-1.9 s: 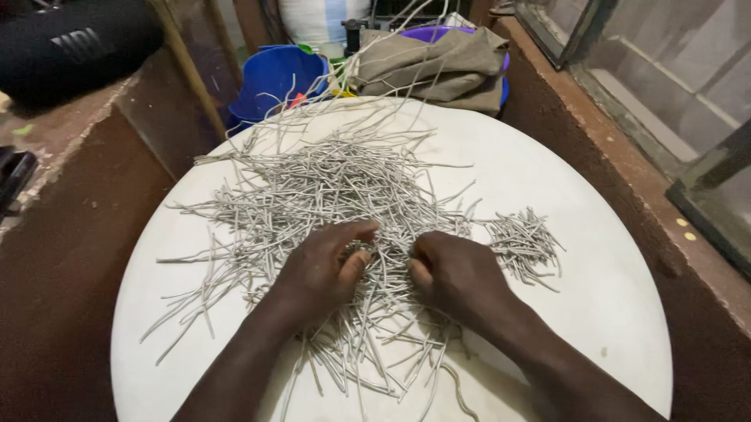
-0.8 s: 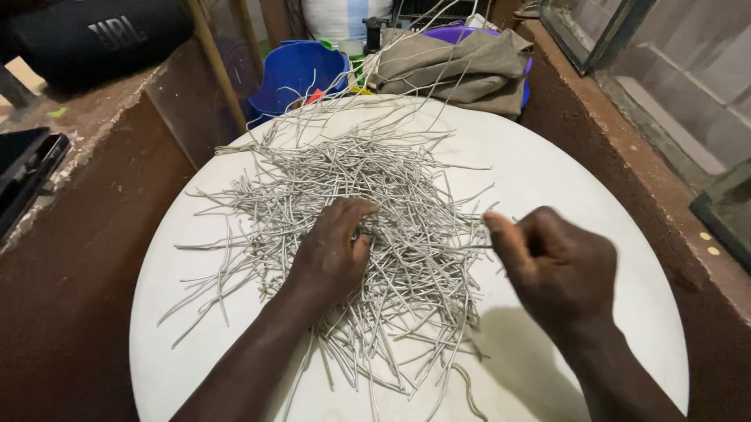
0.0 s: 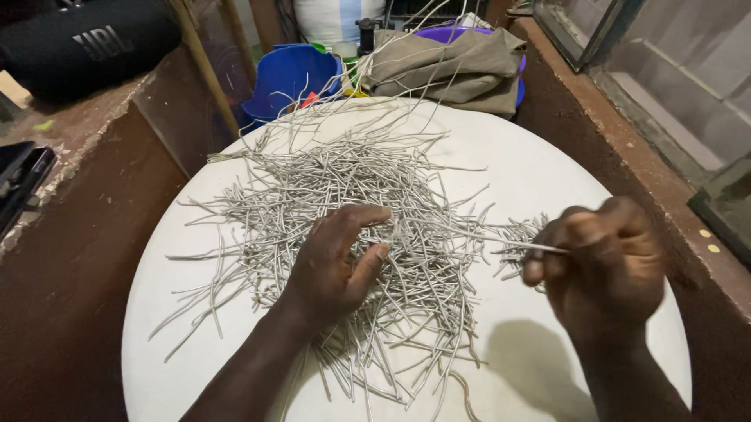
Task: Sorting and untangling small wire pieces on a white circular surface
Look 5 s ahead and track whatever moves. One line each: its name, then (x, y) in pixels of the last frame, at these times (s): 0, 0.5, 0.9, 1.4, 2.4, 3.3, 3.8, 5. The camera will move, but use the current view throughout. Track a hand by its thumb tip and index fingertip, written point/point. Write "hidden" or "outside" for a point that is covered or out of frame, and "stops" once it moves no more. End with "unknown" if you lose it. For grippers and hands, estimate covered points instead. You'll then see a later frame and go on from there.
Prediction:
thin grey wire piece: (519, 244) (382, 249) (404, 245) (397, 234) (399, 237) (369, 234) (377, 231) (420, 268)
left hand: (382, 248)/(388, 217) (347, 245)/(365, 220) (380, 254)/(377, 240) (355, 240)/(370, 241) (376, 244)/(378, 258) (344, 231)/(365, 223) (354, 227)/(378, 218) (393, 284)/(404, 276)
right hand: (577, 224)/(586, 249) (446, 254)/(441, 256) (436, 259)/(423, 242) (435, 255)/(422, 230) (444, 259)/(421, 235) (396, 271)/(386, 231) (410, 267)/(394, 230) (442, 272)/(439, 263)

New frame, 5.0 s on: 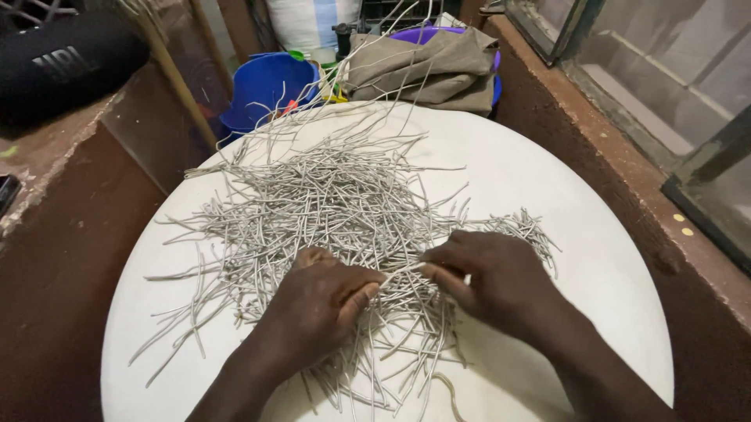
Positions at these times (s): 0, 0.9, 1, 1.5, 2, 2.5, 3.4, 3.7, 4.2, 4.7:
thin grey wire piece: (401, 271) (393, 258) (380, 254) (398, 288) (393, 271) (366, 263) (392, 285) (412, 273) (408, 274) (399, 255)
left hand: (376, 288)/(387, 280) (368, 262)/(367, 269) (352, 249)/(359, 256) (372, 294)/(382, 279) (363, 265)/(378, 262) (349, 246)/(370, 246) (346, 301)/(369, 273) (348, 255)/(359, 240) (393, 289)/(401, 280) (392, 271)/(406, 272)
right hand: (423, 273)/(420, 264) (414, 265)/(419, 277) (402, 269)/(386, 272) (431, 301)/(410, 293) (415, 290)/(403, 289) (375, 290)/(367, 300) (416, 299)/(424, 307) (423, 293)/(436, 297) (419, 276)/(420, 275) (409, 267)/(396, 255)

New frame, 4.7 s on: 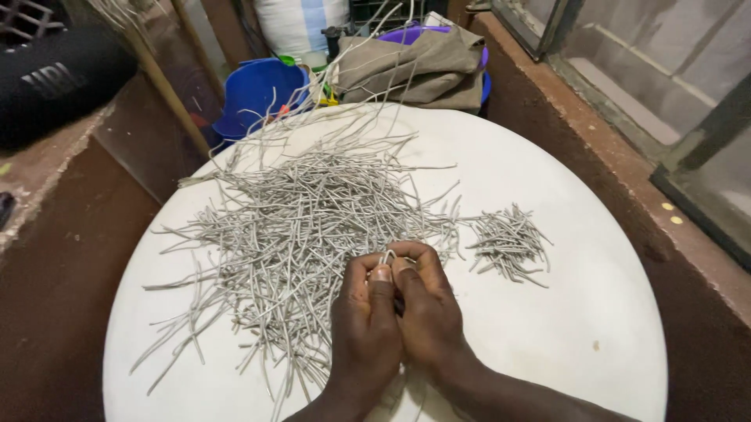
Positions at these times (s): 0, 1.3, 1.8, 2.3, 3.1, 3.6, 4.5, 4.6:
thin grey wire piece: (388, 253) (382, 262) (389, 306) (379, 252) (343, 272) (474, 221) hidden hidden
thin grey wire piece: hidden hidden hidden hidden hidden hidden (401, 297) (386, 293)
left hand: (381, 270)/(396, 270) (374, 273)/(376, 266) (355, 334)/(370, 320) (367, 262)/(374, 269) (322, 257)/(361, 258) (404, 285)/(412, 256) (372, 324)/(394, 305) (350, 320)/(373, 302)
right hand: (400, 265)/(386, 254) (397, 265)/(389, 267) (411, 309)/(396, 308) (386, 261)/(376, 259) (346, 292)/(348, 280) (485, 230)/(481, 225) (410, 292)/(433, 299) (401, 287)/(424, 301)

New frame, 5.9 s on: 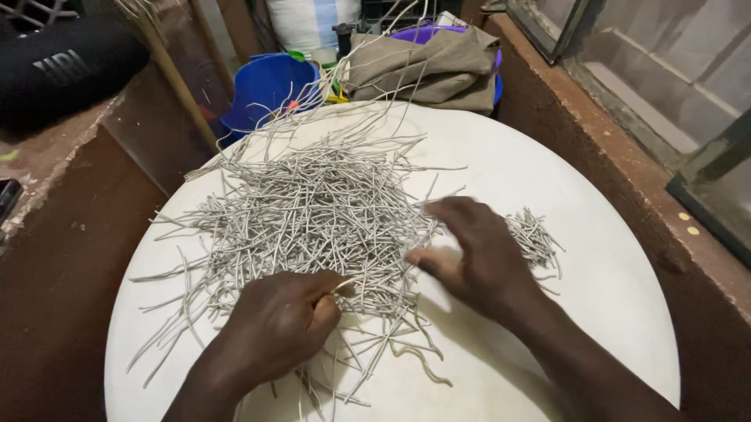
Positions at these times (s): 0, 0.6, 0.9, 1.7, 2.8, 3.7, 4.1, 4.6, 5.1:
thin grey wire piece: (345, 284) (378, 253) (376, 255) (375, 255) (378, 277) (410, 289) (407, 284) (405, 280) (387, 269)
left hand: (322, 303)/(351, 299) (353, 270)/(359, 255) (356, 263)/(352, 274) (355, 265)/(367, 255) (355, 290)/(365, 287) (341, 292)/(358, 272) (384, 306)/(391, 305) (391, 291)/(384, 302) (372, 266)/(387, 276)
right hand: (408, 263)/(421, 206) (408, 259)/(398, 239) (406, 265)/(393, 244) (413, 276)/(386, 252) (419, 292)/(389, 276) (425, 294)/(410, 290) (429, 292)/(402, 279) (414, 285)/(417, 289) (401, 276)/(391, 270)

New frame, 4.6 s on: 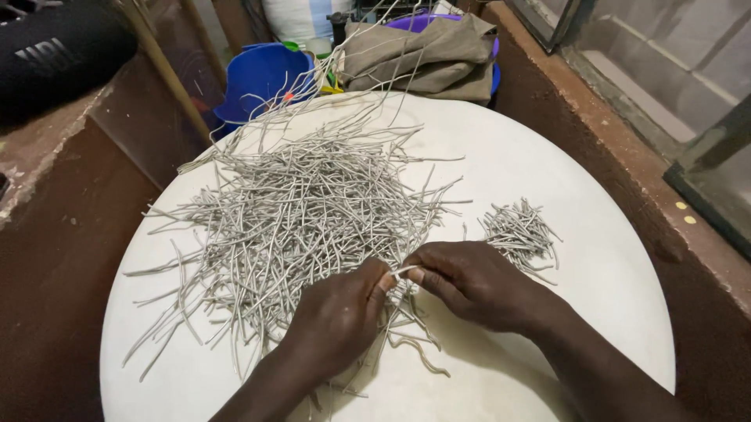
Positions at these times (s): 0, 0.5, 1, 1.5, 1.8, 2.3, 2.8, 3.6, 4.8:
thin grey wire piece: (401, 271) (383, 260) (403, 302) (375, 250) (403, 306) (375, 255) (380, 255) (369, 253) (389, 260)
left hand: (387, 282)/(381, 293) (368, 257)/(384, 267) (372, 319)/(369, 320) (367, 258)/(377, 253) (381, 327)/(369, 325) (368, 259)/(382, 263) (371, 262)/(381, 265) (366, 257)/(390, 258) (384, 273)/(401, 246)
right hand: (411, 276)/(413, 280) (398, 267)/(387, 262) (420, 294)/(417, 305) (394, 265)/(383, 263) (420, 300)/(417, 305) (391, 268)/(384, 267) (404, 259)/(391, 261) (385, 266)/(375, 258) (377, 279)/(369, 279)

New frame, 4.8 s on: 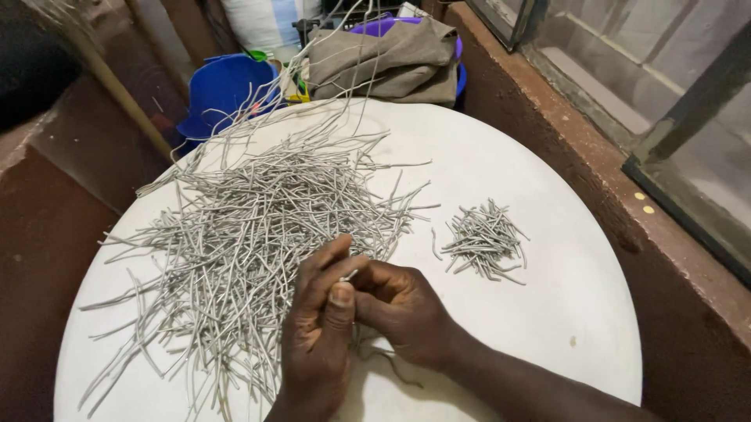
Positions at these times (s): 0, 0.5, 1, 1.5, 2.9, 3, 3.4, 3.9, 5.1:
thin grey wire piece: (351, 275) (472, 237) hidden hidden hidden hidden hidden hidden hidden
thin grey wire piece: hidden hidden hidden (384, 222) (352, 248) (351, 248) (339, 247) (351, 280) (335, 250)
left hand: (343, 290)/(362, 260) (334, 280)/(337, 244) (347, 290)/(353, 257) (336, 282)/(340, 248) (333, 266)/(338, 259) (331, 267)/(338, 266) (329, 257)/(345, 264) (336, 299)/(344, 288) (321, 262)/(333, 246)
right hand: (340, 295)/(334, 295) (483, 244)/(486, 255) (383, 209)/(382, 215) (390, 215)/(385, 216) (367, 250)/(376, 260) (368, 249)/(376, 259) (354, 256)/(346, 279) (360, 295)/(379, 308) (344, 267)/(343, 283)

